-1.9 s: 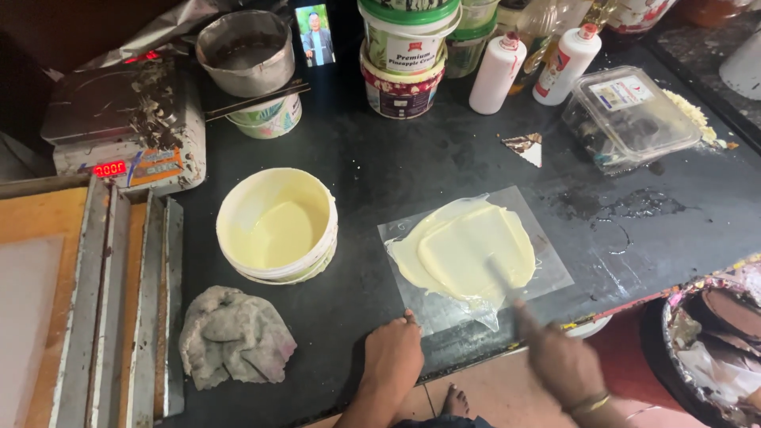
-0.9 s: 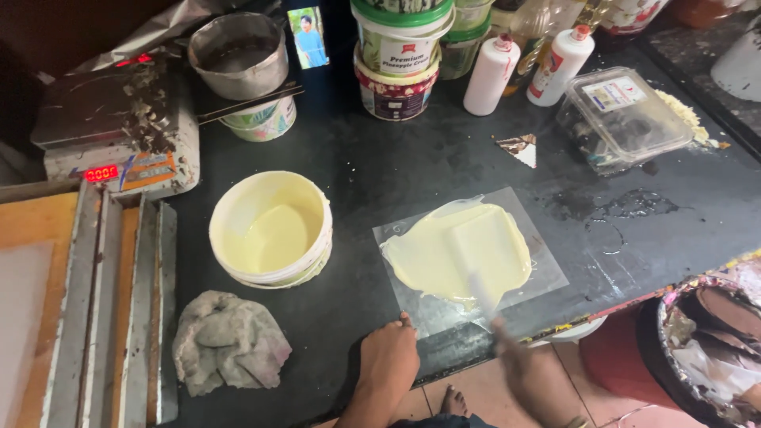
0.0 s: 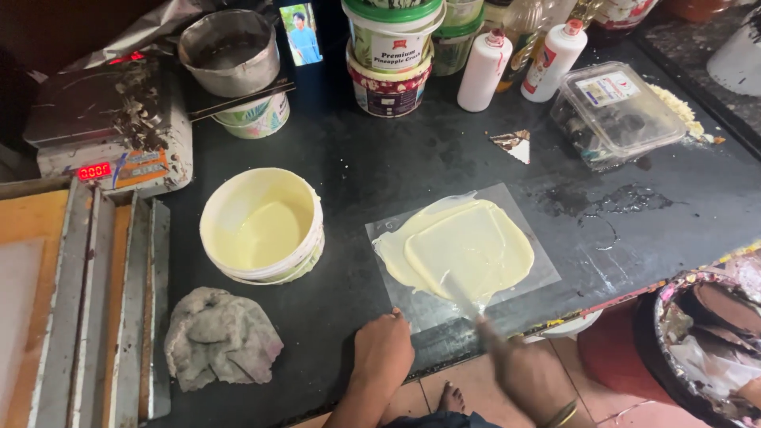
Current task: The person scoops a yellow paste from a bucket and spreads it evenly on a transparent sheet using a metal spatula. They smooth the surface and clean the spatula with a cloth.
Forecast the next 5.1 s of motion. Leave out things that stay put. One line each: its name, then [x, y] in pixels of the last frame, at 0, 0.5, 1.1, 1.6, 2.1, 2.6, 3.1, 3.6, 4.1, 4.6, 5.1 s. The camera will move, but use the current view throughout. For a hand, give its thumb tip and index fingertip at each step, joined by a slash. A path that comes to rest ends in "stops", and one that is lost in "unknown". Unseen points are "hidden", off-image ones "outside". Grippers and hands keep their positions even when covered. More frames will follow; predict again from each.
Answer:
long metal spatula: [464, 300] [493, 275] [487, 295] [506, 300] [534, 253] [495, 283] [521, 279] [453, 312] [465, 308] [419, 300] [434, 280]
left hand: [404, 327]/[397, 320] [405, 326]/[398, 319] [412, 321]/[402, 317] [418, 325]/[414, 329] [422, 320]/[416, 328] [406, 327]/[403, 333] [401, 326]/[399, 328] [400, 331]/[397, 325] [399, 326]/[397, 320] [393, 329]/[392, 311] [391, 337]/[388, 307]
right hand: [503, 345]/[490, 312] [518, 321]/[509, 293] [518, 344]/[505, 309] [552, 349]/[535, 315] [582, 296]/[554, 266] [538, 330]/[518, 301] [544, 321]/[540, 293] [486, 363]/[477, 328] [507, 348]/[493, 312] [441, 359]/[438, 321] [450, 344]/[447, 303]

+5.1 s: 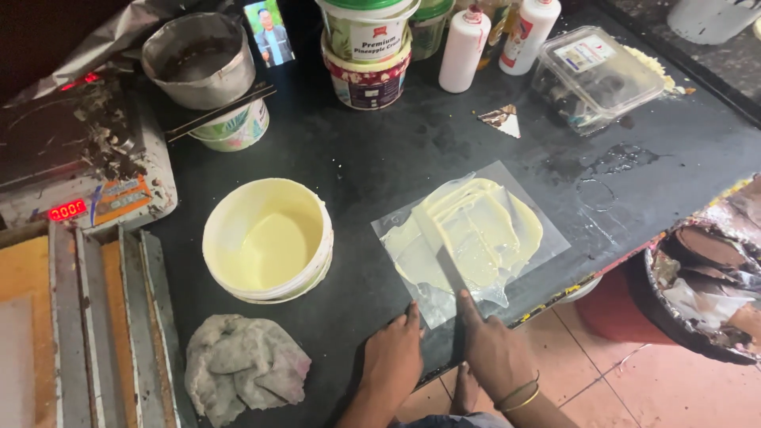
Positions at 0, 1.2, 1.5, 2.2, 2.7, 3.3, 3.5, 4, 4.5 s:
long metal spatula: [451, 270] [513, 260] [471, 301] [464, 303] [464, 271] [464, 265] [444, 265] [493, 241] [505, 247]
left hand: [420, 335]/[411, 305] [433, 331]/[424, 331] [439, 326]/[432, 335] [440, 337]/[426, 343] [445, 336]/[432, 337] [447, 336]/[435, 345] stops
right hand: [477, 331]/[467, 292] [537, 306]/[530, 280] [508, 353]/[496, 316] [504, 356]/[490, 318] [500, 319]/[488, 285] [489, 318]/[483, 282] [472, 318]/[463, 279] [501, 290]/[503, 258] [527, 292]/[529, 264]

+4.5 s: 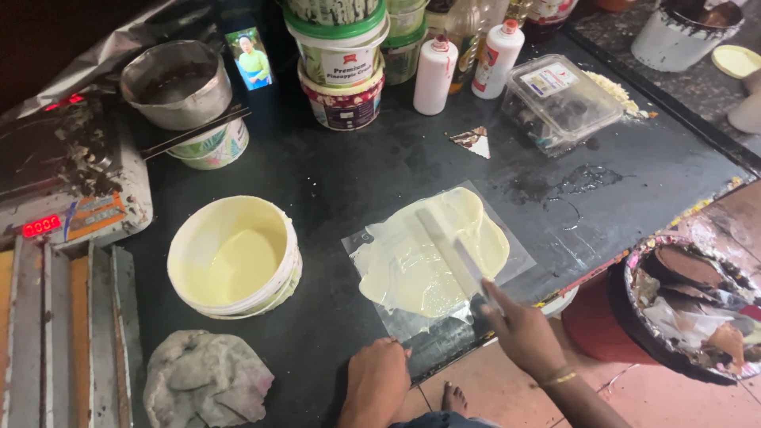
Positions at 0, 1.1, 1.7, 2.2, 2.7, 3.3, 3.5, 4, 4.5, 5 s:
long metal spatula: [468, 263] [425, 273] [406, 276] [387, 302] [417, 290] [508, 267] [491, 285] [508, 267] [450, 310] [424, 343]
left hand: [406, 351]/[398, 358] [406, 356]/[398, 361] [397, 356]/[393, 361] [371, 376]/[370, 341] [367, 375]/[367, 344] [380, 366]/[369, 341] [384, 359]/[369, 340] [385, 356]/[369, 341] [381, 361]/[369, 338] [379, 368]/[370, 337]
right hand: [489, 307]/[492, 279] [445, 315]/[443, 287] [424, 326]/[424, 290] [404, 356]/[405, 319] [425, 344]/[430, 307] [523, 313]/[521, 285] [524, 325]/[517, 296] [537, 309]/[527, 282] [477, 361]/[467, 325] [447, 402]/[442, 361]

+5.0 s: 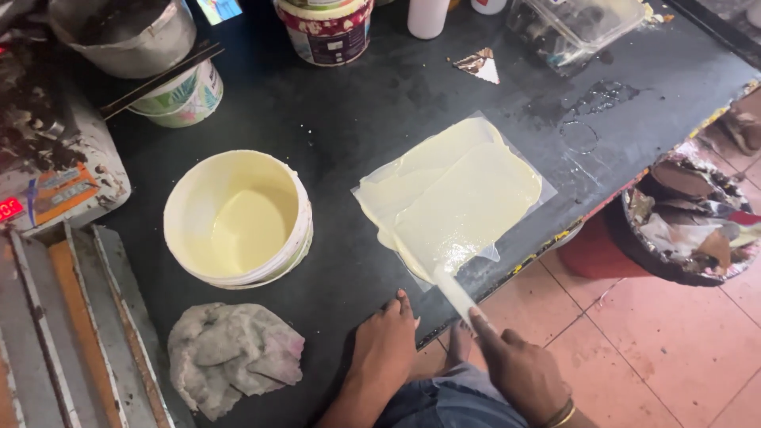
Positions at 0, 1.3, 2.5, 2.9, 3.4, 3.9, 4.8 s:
long metal spatula: [454, 291] [483, 246] [554, 205] [502, 218] [427, 265] [522, 195] [520, 203]
left hand: [414, 322]/[399, 292] [397, 316]/[385, 320] [394, 300]/[377, 319] stops
right hand: [485, 345]/[475, 307] [508, 296]/[502, 265] [580, 252]/[574, 222] [527, 266]/[522, 238] [463, 312]/[452, 274] [543, 238]/[539, 212] [546, 246]/[539, 220]

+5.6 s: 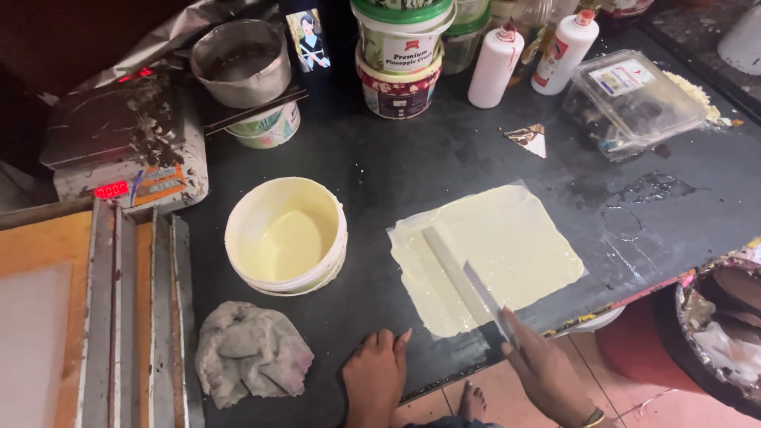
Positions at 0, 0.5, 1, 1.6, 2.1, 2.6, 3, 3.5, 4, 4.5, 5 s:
long metal spatula: [483, 292] [507, 297] [482, 319] [476, 292] [528, 252] [550, 237] [515, 259] [518, 252] [450, 280] [448, 280] [442, 309]
right hand: [503, 346]/[506, 304] [534, 360]/[537, 321] [528, 378]/[515, 343] [524, 342]/[502, 311] [554, 297]/[545, 270] [572, 283]/[565, 256] [543, 308]/[538, 280] [538, 302]/[534, 271] [474, 330]/[469, 298] [470, 330]/[466, 294] [483, 362]/[468, 326]

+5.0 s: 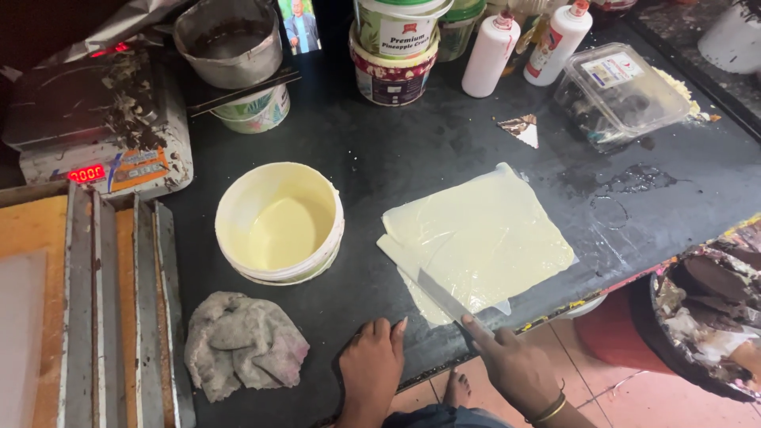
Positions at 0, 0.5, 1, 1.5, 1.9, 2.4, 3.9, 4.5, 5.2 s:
long metal spatula: [441, 297] [446, 269] [493, 246] [540, 232] [538, 240] [537, 239] [486, 309] [496, 311] [548, 308]
right hand: [481, 349]/[467, 314] [478, 317]/[466, 285] [517, 297]/[511, 266] [557, 276]/[552, 251] [554, 282]/[551, 259] [557, 283]/[552, 260] [512, 369]/[508, 334] [518, 373]/[514, 341] [577, 370]/[572, 339]

